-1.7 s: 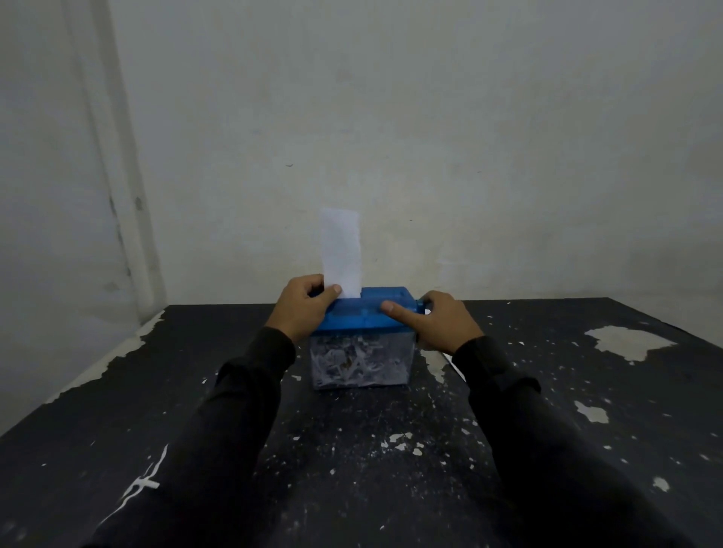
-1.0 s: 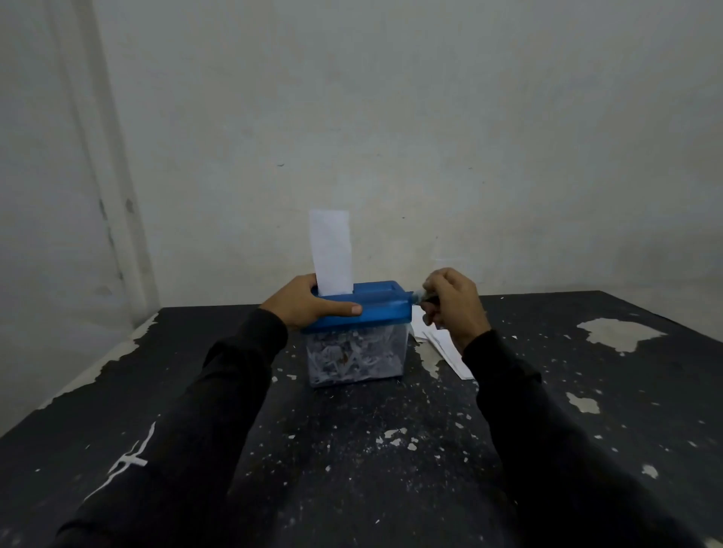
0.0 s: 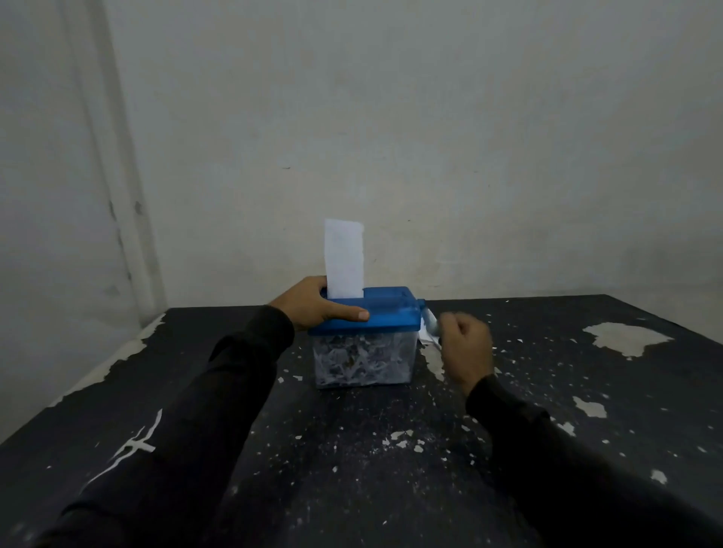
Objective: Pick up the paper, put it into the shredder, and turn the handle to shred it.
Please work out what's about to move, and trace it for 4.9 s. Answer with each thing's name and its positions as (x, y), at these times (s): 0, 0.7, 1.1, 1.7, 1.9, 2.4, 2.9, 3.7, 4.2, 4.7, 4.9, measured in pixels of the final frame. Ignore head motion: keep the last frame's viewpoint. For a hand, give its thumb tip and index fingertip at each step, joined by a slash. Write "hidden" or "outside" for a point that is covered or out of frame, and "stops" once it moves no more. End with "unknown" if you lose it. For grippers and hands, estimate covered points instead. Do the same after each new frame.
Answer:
shredder crank handle: (432, 322) (423, 308) (433, 327) (424, 300) (427, 325) (428, 293) (424, 307) (427, 312) (417, 284) (422, 318) (422, 326)
right hand: (443, 317)/(439, 335) (418, 297)/(426, 318) (446, 323)/(437, 351) (417, 279)/(423, 297) (428, 315)/(429, 343) (436, 266)/(433, 297) (418, 291)/(420, 313) (433, 308)/(432, 329) (413, 247)/(423, 280) (422, 311)/(421, 333) (431, 317)/(432, 347)

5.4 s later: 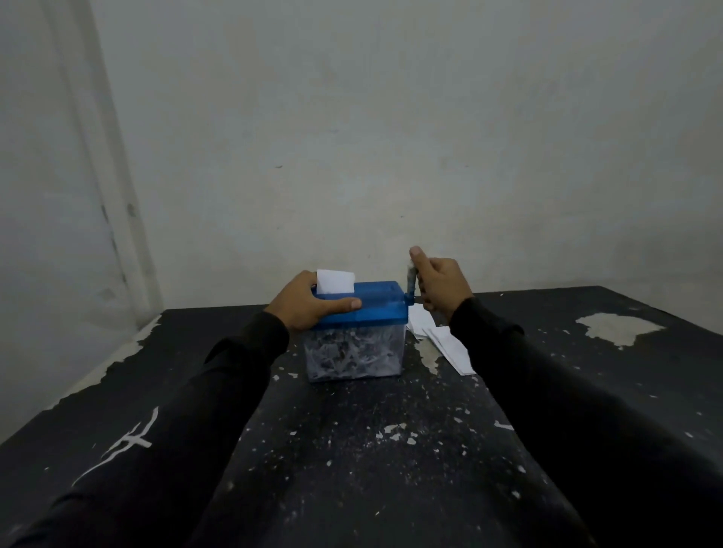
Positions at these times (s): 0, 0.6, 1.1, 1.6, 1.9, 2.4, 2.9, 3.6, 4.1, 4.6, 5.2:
white paper strip: (453, 350) hidden hidden hidden hidden hidden hidden (454, 347) (464, 331) (454, 304) (348, 248)
shredder crank handle: (411, 282) (414, 314) (418, 302) (409, 290) (413, 321) (418, 307) (412, 296) stops
left hand: (361, 304)/(345, 297) (363, 302)/(344, 297) (357, 301)/(337, 284) (356, 301)/(337, 282) (357, 301)/(337, 284) (357, 301)/(338, 282) (356, 300)/(338, 280) (356, 302)/(338, 281) (359, 302)/(336, 282) (357, 301)/(337, 281) (352, 271)/(355, 256)
right hand: (414, 246)/(413, 280) (414, 311)/(414, 329) (430, 296)/(427, 316) (406, 278)/(410, 290) (416, 313)/(418, 339) (427, 282)/(429, 315) (406, 280)/(419, 303) (439, 346)/(463, 351) (464, 333)/(467, 335) (457, 308)/(455, 307) (355, 258)/(357, 246)

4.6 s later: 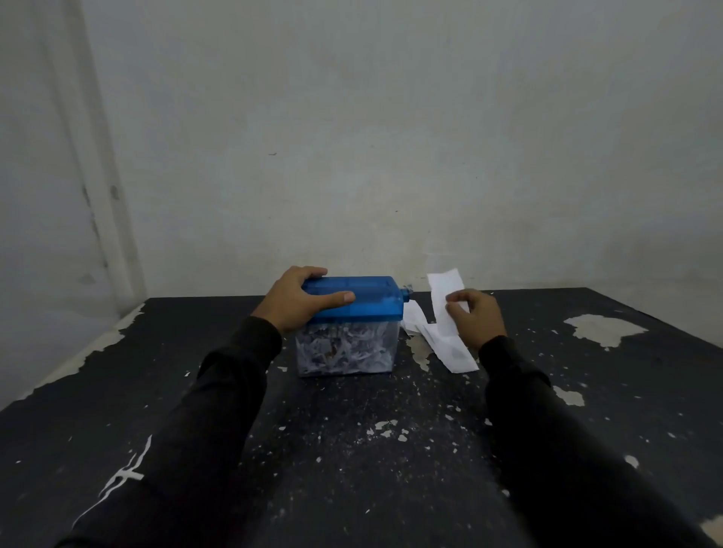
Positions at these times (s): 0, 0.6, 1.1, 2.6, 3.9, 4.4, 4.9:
white paper strip: (448, 301) (344, 232) (317, 223) (357, 254) stops
shredder crank handle: (407, 292) (407, 292) (407, 292) (408, 272) (411, 312) (408, 276) (410, 301)
left hand: (351, 295)/(330, 274) (347, 264)/(350, 249) (320, 268)/(322, 250) (356, 294)/(345, 274) stops
right hand: (450, 305)/(448, 304) (351, 251)/(353, 239) (379, 289)/(395, 273) (409, 259)/(411, 262) (414, 306)/(411, 331) (412, 254)/(412, 265) (410, 297)/(409, 314)

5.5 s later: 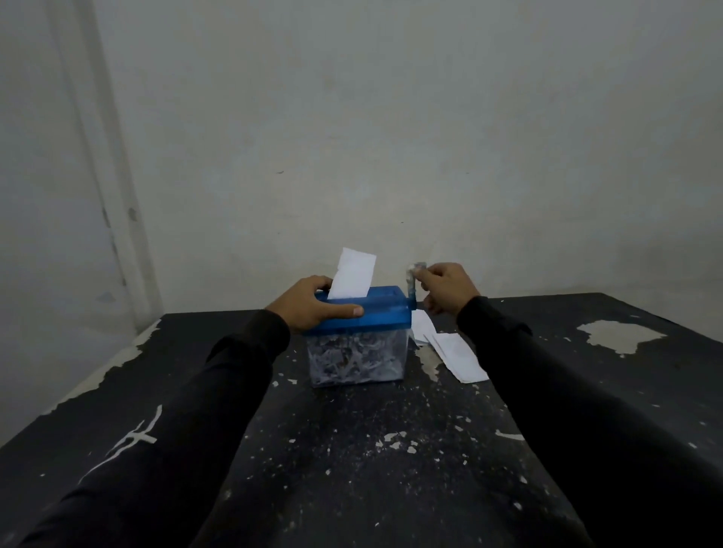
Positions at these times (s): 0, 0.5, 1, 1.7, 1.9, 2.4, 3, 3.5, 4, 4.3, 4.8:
white paper strip: (459, 357) (459, 357) (459, 357) (457, 356) (458, 355) (460, 334) (434, 267) (390, 227) (410, 217) (396, 212) (354, 252)
shredder crank handle: (412, 285) (416, 328) (413, 296) (416, 325) stops
left hand: (365, 309)/(347, 292) (363, 306)/(347, 292) (360, 309)/(349, 292) (361, 309)/(347, 291) (361, 308)/(347, 291) (365, 309)/(348, 290) (346, 287)/(347, 286) (344, 286)/(347, 292) (338, 286)/(338, 293) (342, 286)/(339, 293) (351, 283)/(347, 295)
right hand: (413, 268)/(420, 279) (424, 323)/(426, 349) (413, 275)/(416, 275) (439, 359)/(473, 355) (446, 358)/(468, 358) (462, 344)/(472, 336) (442, 264)/(445, 259) (391, 240)/(392, 240) (405, 236)/(409, 228) (391, 235)/(395, 225) (362, 270)/(365, 262)

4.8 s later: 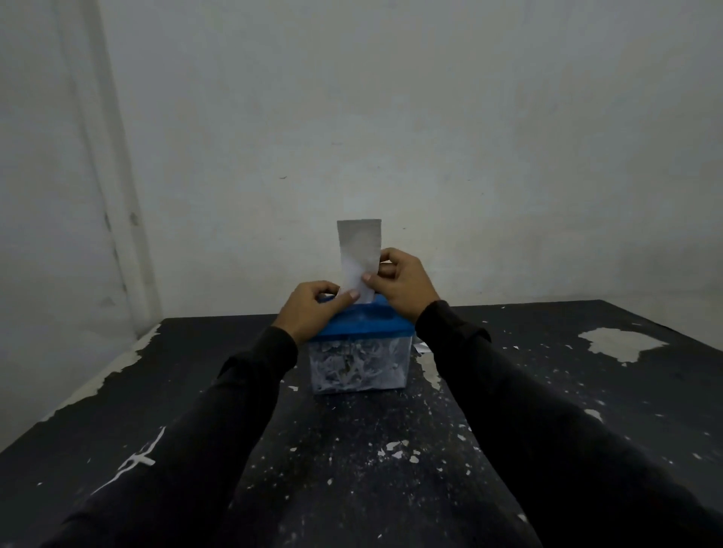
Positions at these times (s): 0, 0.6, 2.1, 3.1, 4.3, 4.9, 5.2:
white paper strip: (359, 260) (361, 258) (354, 267) (343, 259) (343, 263) (346, 267) (336, 264)
left hand: (353, 289)/(349, 301) (351, 293)/(345, 298) (340, 297)/(336, 296) (343, 293)/(342, 284) (330, 244)/(340, 244) (342, 278)/(334, 245) (339, 266)/(343, 258)
right hand: (365, 276)/(368, 268) (369, 295)/(383, 298) (349, 299)/(355, 286) (389, 305)/(411, 294) (362, 280)/(358, 254) (347, 271)/(352, 248) (344, 257)/(343, 253)

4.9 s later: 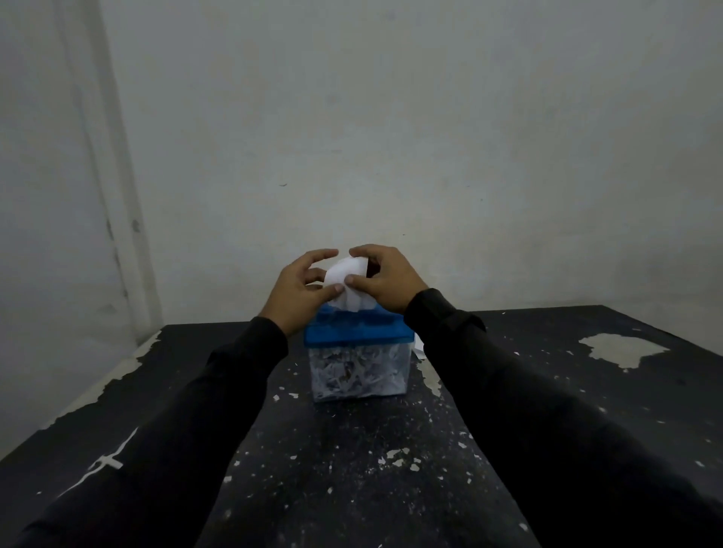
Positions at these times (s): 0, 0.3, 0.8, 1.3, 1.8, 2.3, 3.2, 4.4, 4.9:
white paper strip: (346, 275) (335, 271) (345, 286) (346, 290) (342, 295) (343, 288) (346, 295) (336, 266) (342, 287)
left hand: (341, 285)/(334, 252) (339, 273)/(343, 265) (335, 287)/(339, 286) (338, 295)/(338, 288) (335, 304)/(334, 303) (340, 296)/(334, 290) (333, 282)/(333, 295) (335, 282)/(333, 283) (339, 302)/(333, 306)
right hand: (346, 278)/(351, 255) (344, 264)/(342, 260) (353, 275)/(353, 273) (352, 303)/(356, 284) (354, 307)/(357, 295) (352, 294)/(356, 293) (338, 272)/(340, 281) (348, 284)/(354, 273) (351, 299)/(367, 307)

